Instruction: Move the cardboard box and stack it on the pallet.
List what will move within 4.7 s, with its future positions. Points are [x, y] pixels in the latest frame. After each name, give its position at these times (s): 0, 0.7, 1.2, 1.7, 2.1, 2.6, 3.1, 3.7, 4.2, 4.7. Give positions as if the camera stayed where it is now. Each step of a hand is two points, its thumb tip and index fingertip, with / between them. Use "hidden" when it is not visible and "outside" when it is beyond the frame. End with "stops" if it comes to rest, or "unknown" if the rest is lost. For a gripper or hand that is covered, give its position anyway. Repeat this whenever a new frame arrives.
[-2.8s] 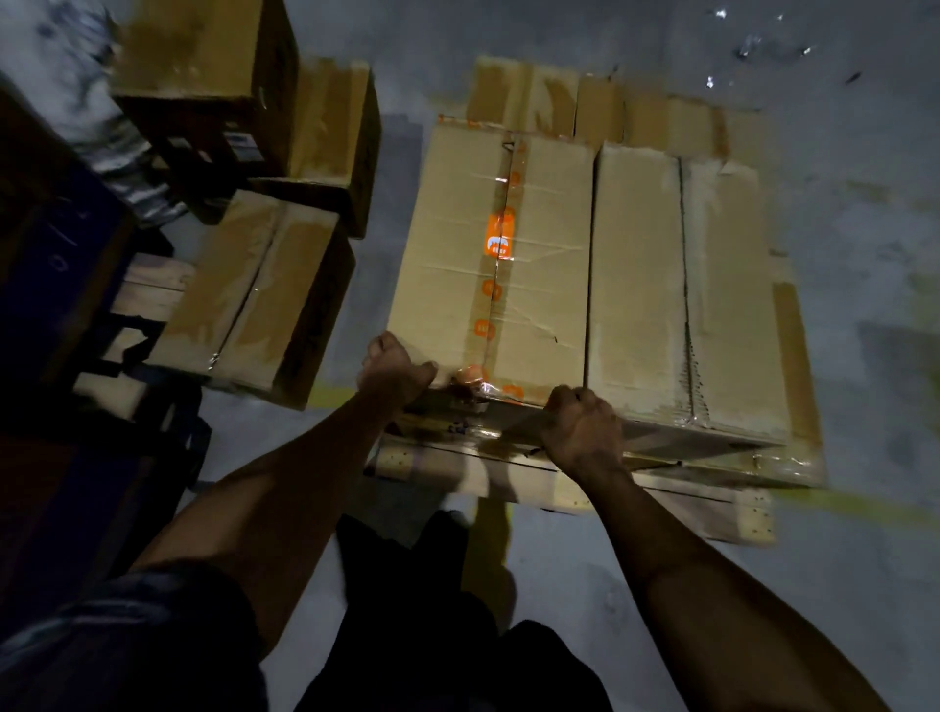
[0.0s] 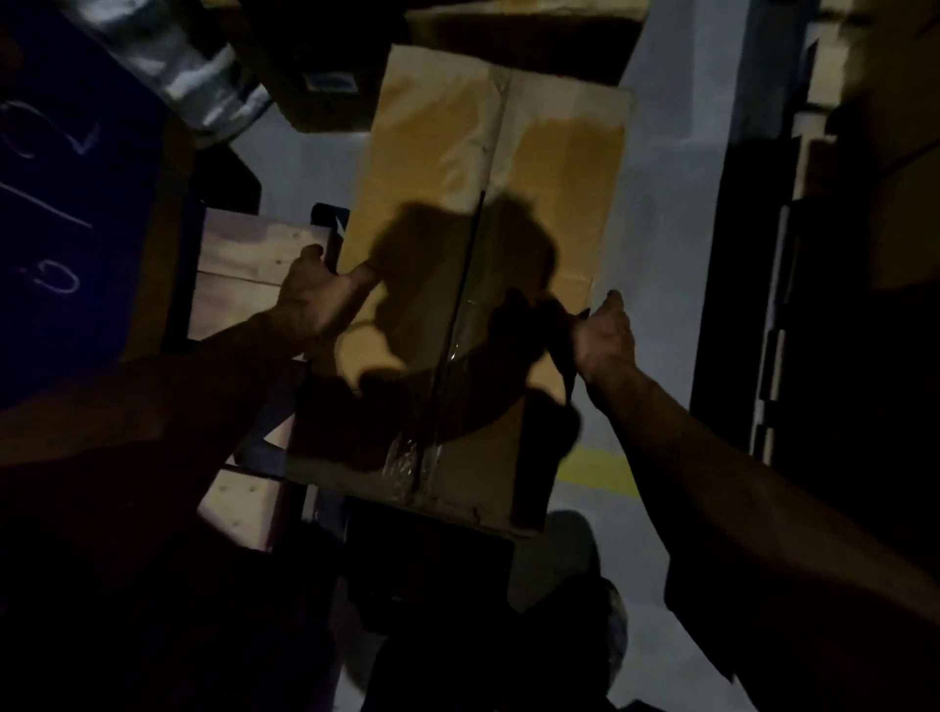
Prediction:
brown cardboard box with pale torn patches: [467, 286] [482, 325] hidden hidden hidden hidden hidden hidden hidden hidden
right hand: [542, 294]/[614, 295] [595, 296]/[635, 324] unknown

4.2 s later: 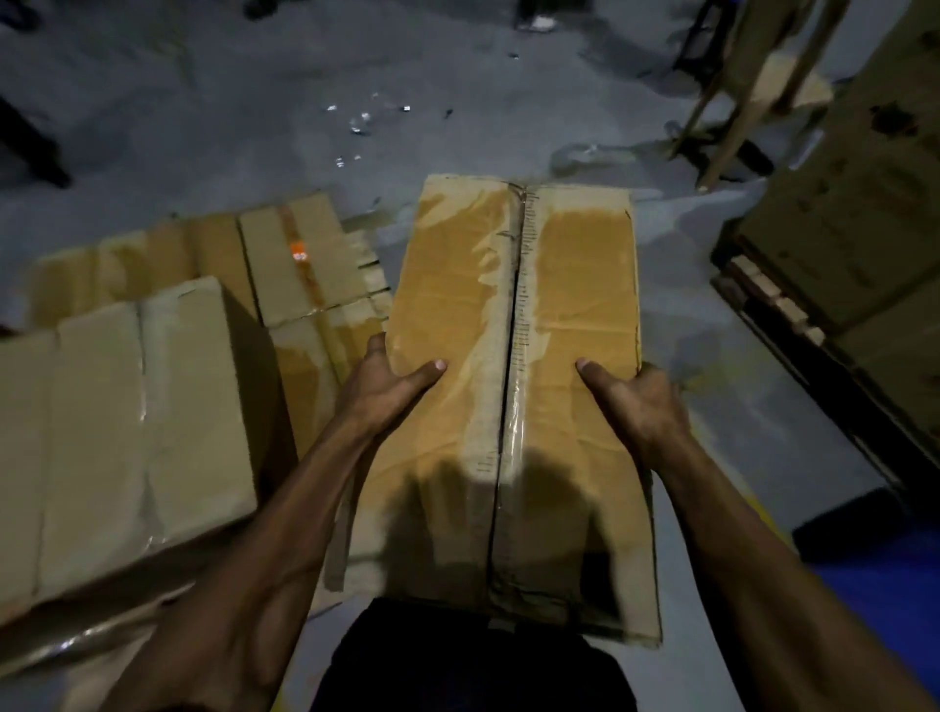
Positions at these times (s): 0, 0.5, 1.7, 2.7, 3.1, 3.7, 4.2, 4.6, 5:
brown cardboard box with pale torn patches: [508, 389] [420, 379] [346, 382] [338, 371] [333, 368] [329, 355] [324, 353] [328, 354] [320, 355]
left hand: [450, 356]/[401, 336] [353, 355]/[300, 363] [292, 374]/[239, 389] [314, 481]/[274, 481] [322, 520]/[262, 469] [270, 508]/[252, 464] [277, 511]/[252, 463] [284, 501]/[262, 475] [328, 493]/[313, 486]
right hand: [582, 352]/[607, 375] [469, 316]/[497, 328] [379, 335]/[394, 330] [402, 424]/[421, 391] [398, 490]/[394, 417] [398, 462]/[380, 409] [398, 464]/[380, 409] [396, 460]/[383, 407] [422, 453]/[417, 436]

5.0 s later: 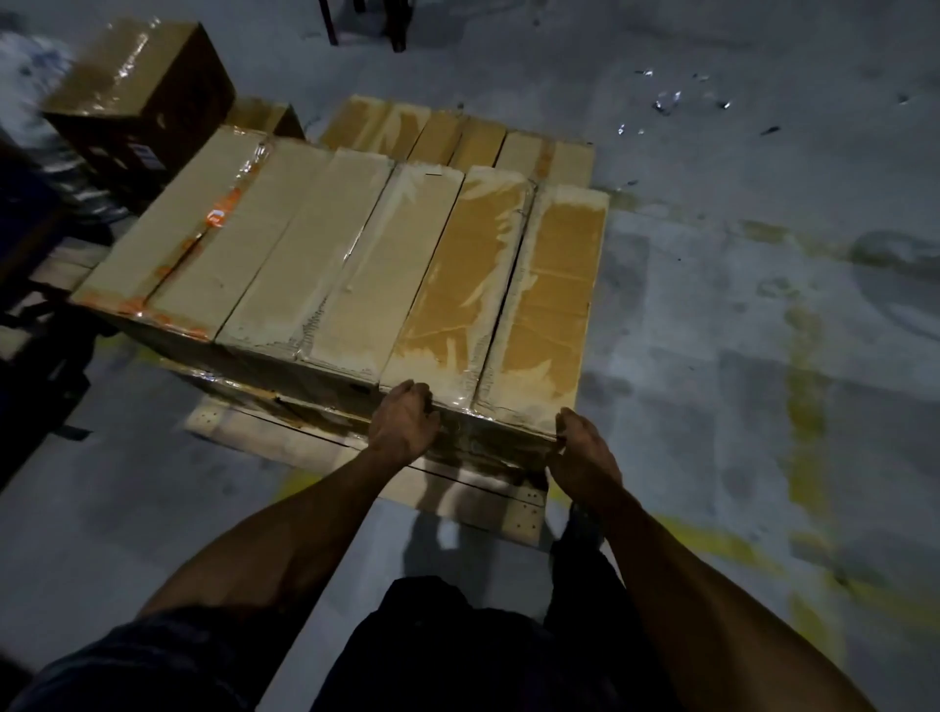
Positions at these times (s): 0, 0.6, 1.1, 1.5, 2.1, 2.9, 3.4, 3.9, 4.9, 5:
brown cardboard box with pale torn patches: [502, 294] [500, 296] [500, 296] [500, 296] [500, 296] [502, 305] [493, 316] [488, 323] [475, 337] [476, 340]
left hand: [437, 416]/[428, 401] [595, 313]/[572, 307] [691, 200]/[676, 202] [620, 162]/[602, 172] [577, 202]/[558, 225] [420, 344]/[410, 407] [410, 355]/[405, 412] [407, 352]/[394, 413] [528, 244]/[488, 260] [505, 261]/[470, 287]
right hand: [537, 445]/[543, 426] [668, 327]/[670, 306] [760, 203]/[748, 195] [676, 152]/[660, 145] [612, 161]/[587, 161] [485, 195]/[497, 177] [480, 195]/[494, 179] [477, 197]/[490, 180] [534, 206]/[531, 200] [529, 208]/[525, 198]

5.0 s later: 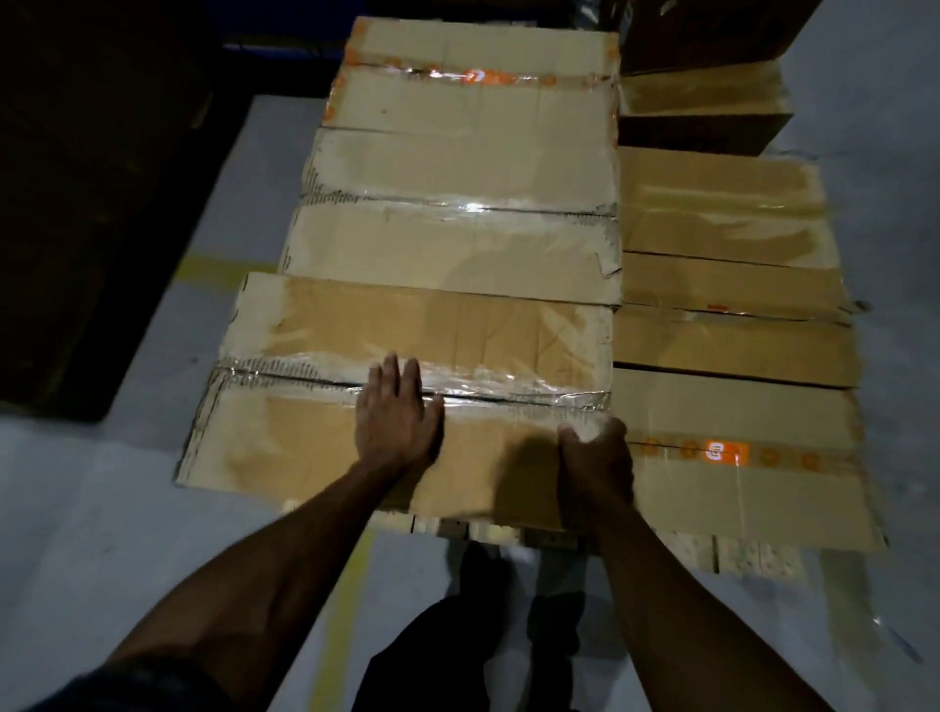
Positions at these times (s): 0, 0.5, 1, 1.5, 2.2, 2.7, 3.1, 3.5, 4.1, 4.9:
brown cardboard box with pale torn patches: [408, 393] [423, 399] [437, 406] [424, 400] [418, 393] stops
left hand: [440, 391]/[409, 356] [306, 314]/[226, 320] [314, 314]/[241, 324] [396, 336]/[341, 326] [915, 647]/[824, 575] outside outside outside outside outside
right hand: [561, 418]/[604, 414] [570, 351]/[619, 358] [581, 352]/[630, 361] [584, 369]/[637, 360] outside outside outside outside outside outside

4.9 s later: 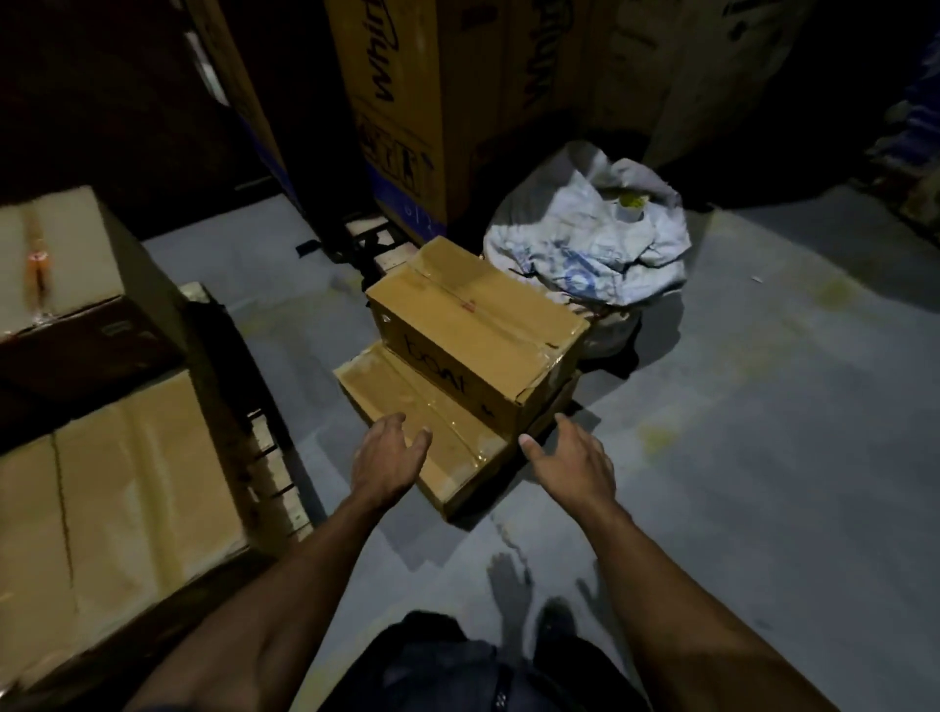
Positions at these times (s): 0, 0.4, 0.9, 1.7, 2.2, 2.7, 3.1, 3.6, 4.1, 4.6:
brown cardboard box with small red label: [477, 323] [477, 323] [477, 323] [470, 328] [469, 315] [441, 335] [344, 465] [50, 538] outside outside
left hand: [425, 427]/[398, 416] [455, 332]/[430, 343] [452, 300]/[431, 321] [454, 331]/[448, 350] [447, 306]/[444, 338] [407, 336]/[403, 398] [232, 543]/[264, 622] outside outside outside
right hand: [524, 434]/[561, 411] [528, 311]/[550, 298] [506, 259]/[524, 252] [493, 297]/[507, 283] [486, 269]/[494, 263] [463, 250]/[463, 240] [359, 356]/[370, 331] [18, 430]/[94, 385] outside outside

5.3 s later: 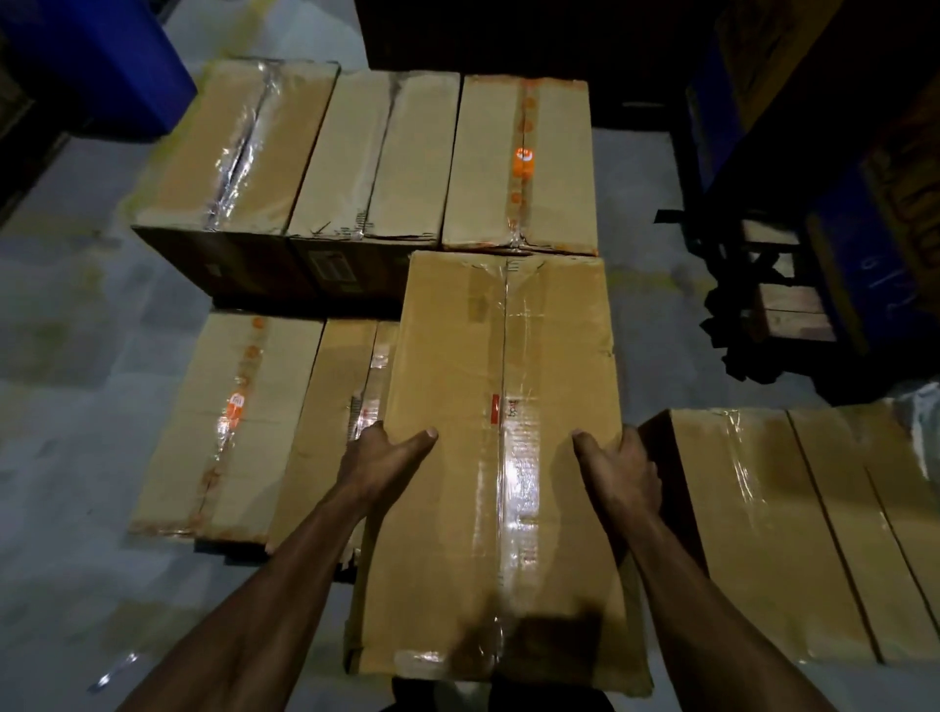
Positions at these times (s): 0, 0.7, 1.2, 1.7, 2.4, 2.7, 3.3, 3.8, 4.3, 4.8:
brown cardboard box with small red label: [502, 455] [514, 411] [511, 412] [508, 437] [503, 444] [501, 438] [501, 434] [505, 423] stops
left hand: [436, 429]/[410, 436] [447, 415]/[422, 408] [444, 485]/[414, 437] [429, 596]/[405, 511] [413, 584]/[393, 508] [409, 575]/[388, 504] [408, 556]/[400, 505] [438, 506]/[415, 480] [433, 500]/[417, 474] [444, 536]/[395, 475]
right hand: [583, 428]/[611, 430] [566, 413]/[602, 395] [554, 499]/[600, 462] [532, 615]/[595, 523] [525, 602]/[580, 534] [524, 598]/[578, 531] [522, 607]/[583, 505] [544, 522]/[588, 515] [546, 518]/[584, 506] [518, 562]/[579, 510]

